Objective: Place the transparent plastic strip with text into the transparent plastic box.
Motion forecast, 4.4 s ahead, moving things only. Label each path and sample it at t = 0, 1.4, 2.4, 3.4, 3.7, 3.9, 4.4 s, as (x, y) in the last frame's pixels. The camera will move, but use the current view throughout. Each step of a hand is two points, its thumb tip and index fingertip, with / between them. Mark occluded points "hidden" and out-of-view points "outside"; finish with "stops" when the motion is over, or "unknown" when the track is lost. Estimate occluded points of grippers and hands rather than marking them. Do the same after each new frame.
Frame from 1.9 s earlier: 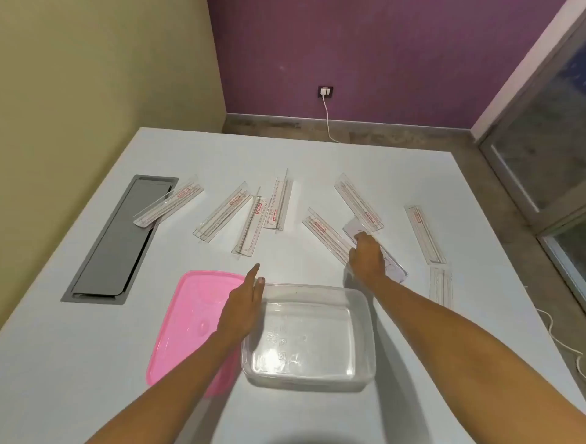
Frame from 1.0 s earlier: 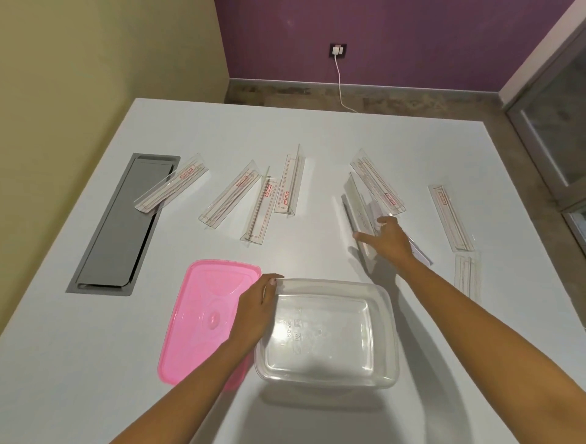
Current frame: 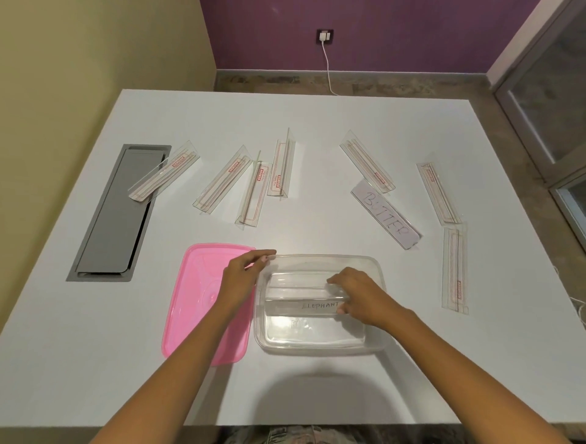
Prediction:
plastic strip with lilac BITTER label: (386, 214) (385, 212) (363, 220) (314, 291) stops
right hand: (340, 308)/(330, 281) (394, 241)/(408, 226) (372, 277)/(381, 241) (338, 297)/(322, 275) (340, 293)/(322, 272) (340, 289)/(324, 266) (451, 286)/(471, 271)

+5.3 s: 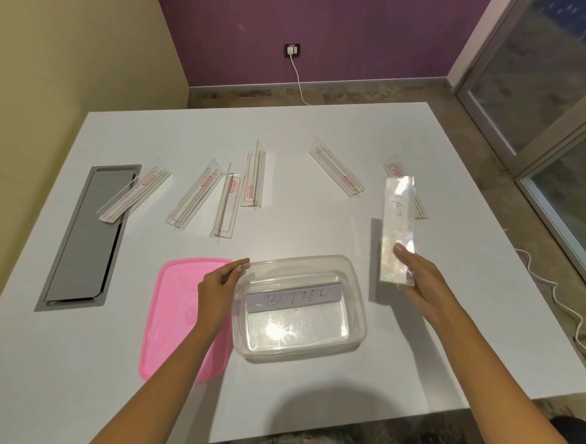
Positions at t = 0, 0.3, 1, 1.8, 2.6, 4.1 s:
clear plastic strip labelled BATMAN: (398, 231) (311, 272) (292, 297) (286, 291) (286, 291) hidden
clear plastic strip labelled ALPHA: (226, 204) (226, 204) (226, 204) (228, 201) (272, 196) (287, 295)
left hand: (241, 267)/(246, 261) (240, 266)/(247, 260) (240, 268)/(246, 261) (217, 217)/(201, 211) (263, 239)/(274, 231) (235, 271)/(239, 264)
right hand: (394, 248)/(388, 243) (336, 294)/(329, 258) (315, 291)/(301, 271) (291, 255)/(282, 253) (284, 197)/(279, 203) (301, 298)/(288, 283)

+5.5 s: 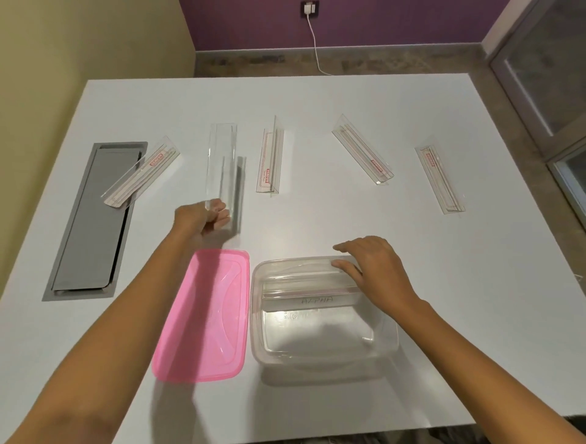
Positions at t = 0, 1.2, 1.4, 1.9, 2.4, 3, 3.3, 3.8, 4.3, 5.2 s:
clear plastic strip labelled PANDA: (221, 174) (314, 290) (311, 298) (308, 294) (316, 296) (316, 296) (316, 296) (316, 296) (316, 296) hidden
clear plastic strip labelled TIGER: (269, 158) (269, 158) (269, 158) (269, 158) (269, 158) (273, 152) (285, 154) (319, 218) (316, 270) (309, 297)
left hand: (216, 222)/(223, 211) (249, 276)/(248, 262) (254, 283)/(254, 269) (254, 280)/(253, 268) (261, 223)/(255, 221) (273, 174)/(271, 180) (266, 184)/(276, 177) (266, 217)/(289, 222) (265, 247)/(280, 246) (261, 267)/(260, 259)
right hand: (335, 260)/(337, 247) (332, 307)/(328, 266) (332, 307)/(325, 272) (326, 308)/(320, 270) (346, 263)/(340, 251) (351, 258)/(338, 253) (345, 253)/(338, 255) (351, 231)/(358, 177) (338, 283)/(326, 244) (324, 301)/(315, 266)

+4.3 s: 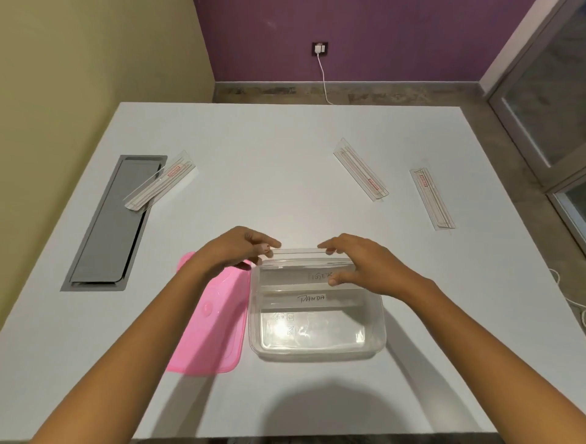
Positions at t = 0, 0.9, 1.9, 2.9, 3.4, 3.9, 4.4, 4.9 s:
clear plastic strip labelled TIGER: (309, 268) (304, 296) (311, 294) stops
clear plastic strip labelled SUPERMAN: (361, 170) (361, 170) (359, 169) (321, 231) (323, 282) (310, 328) stops
left hand: (265, 245)/(278, 246) (260, 265)/(260, 259) (260, 263)/(263, 258) (272, 220)/(255, 191) (265, 256)/(260, 241) (258, 297)/(252, 277) (259, 299)/(253, 282) (277, 302)/(286, 279)
right hand: (328, 280)/(319, 246) (317, 301)/(310, 269) (379, 188)/(378, 175) (342, 244)/(365, 250) (331, 303)/(329, 281) (327, 343)/(321, 308) (333, 337)/(327, 316) (328, 311)/(324, 304)

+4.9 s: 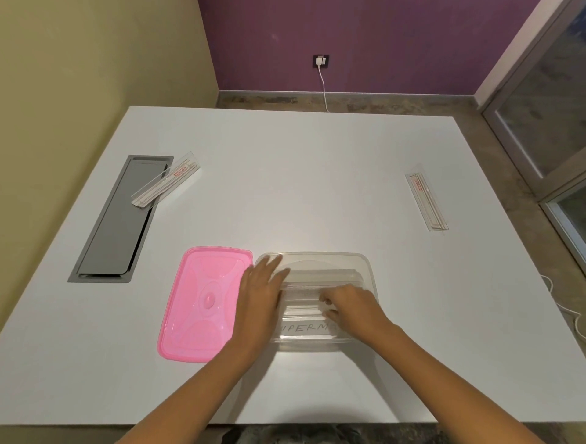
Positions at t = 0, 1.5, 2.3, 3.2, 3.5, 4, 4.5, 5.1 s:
clear plastic strip labelled DOG: (427, 199) (421, 201) (350, 232) (311, 323) (310, 322) (303, 320) stops
clear plastic strip labelled ZEBRA: (166, 180) (166, 180) (166, 180) (166, 180) (166, 180) (166, 180) (172, 178) (192, 184)
left hand: (278, 293)/(286, 271) (305, 284)/(307, 265) (266, 284)/(265, 262) (256, 295)/(252, 276) (254, 294)/(253, 276) (195, 226)/(190, 222) (157, 192)/(139, 182) (171, 196)/(182, 198)
right hand: (326, 303)/(322, 296) (436, 218)/(445, 207) (361, 263)/(361, 242) (338, 324)/(324, 304) (336, 314)/(323, 303) (322, 266)/(315, 254) (324, 263)/(312, 258) (315, 266)/(301, 257)

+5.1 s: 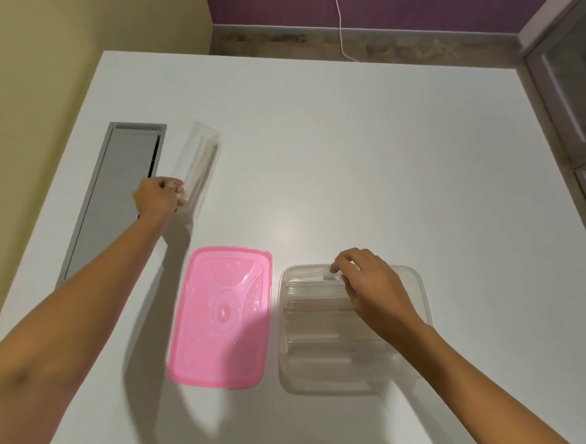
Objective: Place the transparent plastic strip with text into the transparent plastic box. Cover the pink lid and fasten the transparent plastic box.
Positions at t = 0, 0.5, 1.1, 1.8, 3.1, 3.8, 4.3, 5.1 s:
clear plastic strip labelled ZEBRA: (192, 168) (290, 245) (358, 384) (361, 393) outside stops
pink plastic lid: (223, 313) (223, 313) (223, 313) (223, 313) (223, 313) (223, 313) (230, 282) (351, 296)
left hand: (168, 185)/(181, 185) (243, 239)/(264, 242) (279, 289)/(281, 264) (287, 310)/(280, 275) (288, 308)/(281, 274) (267, 376)/(257, 373) (230, 345)/(231, 337) (256, 270)/(280, 267)
right hand: (354, 282)/(337, 272) (327, 269)/(316, 206) (363, 371)/(353, 315) (356, 362)/(347, 319) (369, 308)/(366, 294) (337, 380)/(339, 379) (337, 370)/(335, 371) (449, 322)/(444, 315)

